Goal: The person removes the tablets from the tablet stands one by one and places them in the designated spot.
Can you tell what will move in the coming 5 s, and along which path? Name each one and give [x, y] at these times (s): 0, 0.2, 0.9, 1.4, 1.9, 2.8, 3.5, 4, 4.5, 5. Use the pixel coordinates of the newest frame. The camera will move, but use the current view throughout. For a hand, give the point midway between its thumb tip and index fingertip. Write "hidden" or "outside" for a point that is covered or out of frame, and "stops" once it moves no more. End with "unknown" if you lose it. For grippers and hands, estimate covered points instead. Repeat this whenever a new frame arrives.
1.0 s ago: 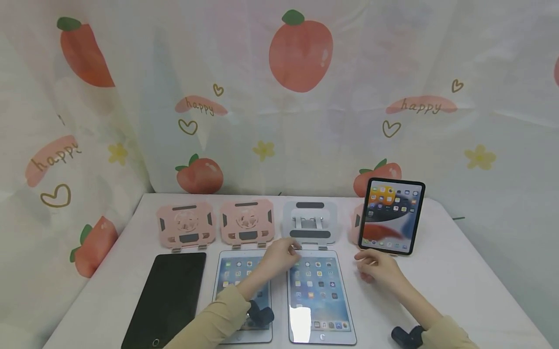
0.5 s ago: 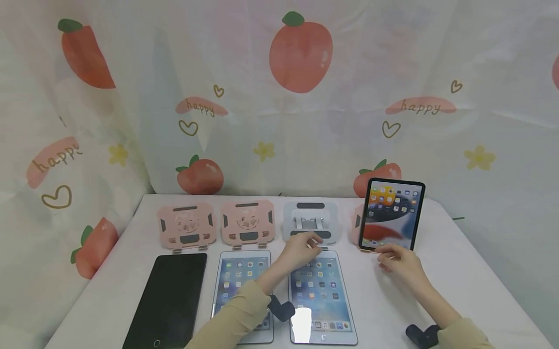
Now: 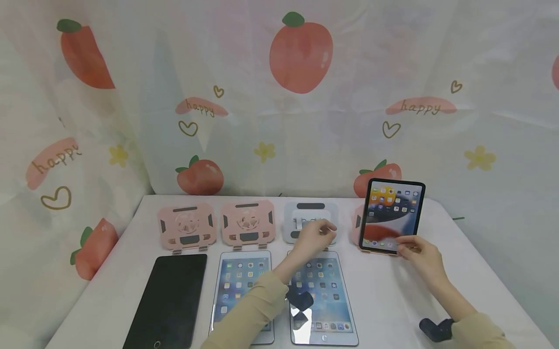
black-framed tablet with colorful screen: [391, 217] [391, 217] [391, 217] [391, 217] [392, 216] [393, 217] [394, 218] [398, 224] [401, 241] [403, 259]
left hand: [346, 231] [350, 226] [363, 210] [368, 196] [376, 187] [378, 189] [379, 189] [383, 194] [383, 209] [382, 226]
right hand: [407, 243] [414, 237] [432, 215] [433, 200] [434, 191] [434, 192] [436, 193] [441, 197] [441, 212] [438, 227]

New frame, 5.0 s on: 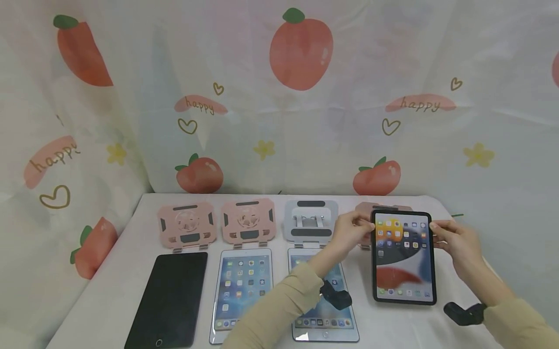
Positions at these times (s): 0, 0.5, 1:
black-framed tablet with colorful screen: [403, 256] [404, 274] [404, 287]
left hand: [382, 223] [380, 238] [377, 251]
right hand: [438, 224] [434, 238] [430, 251]

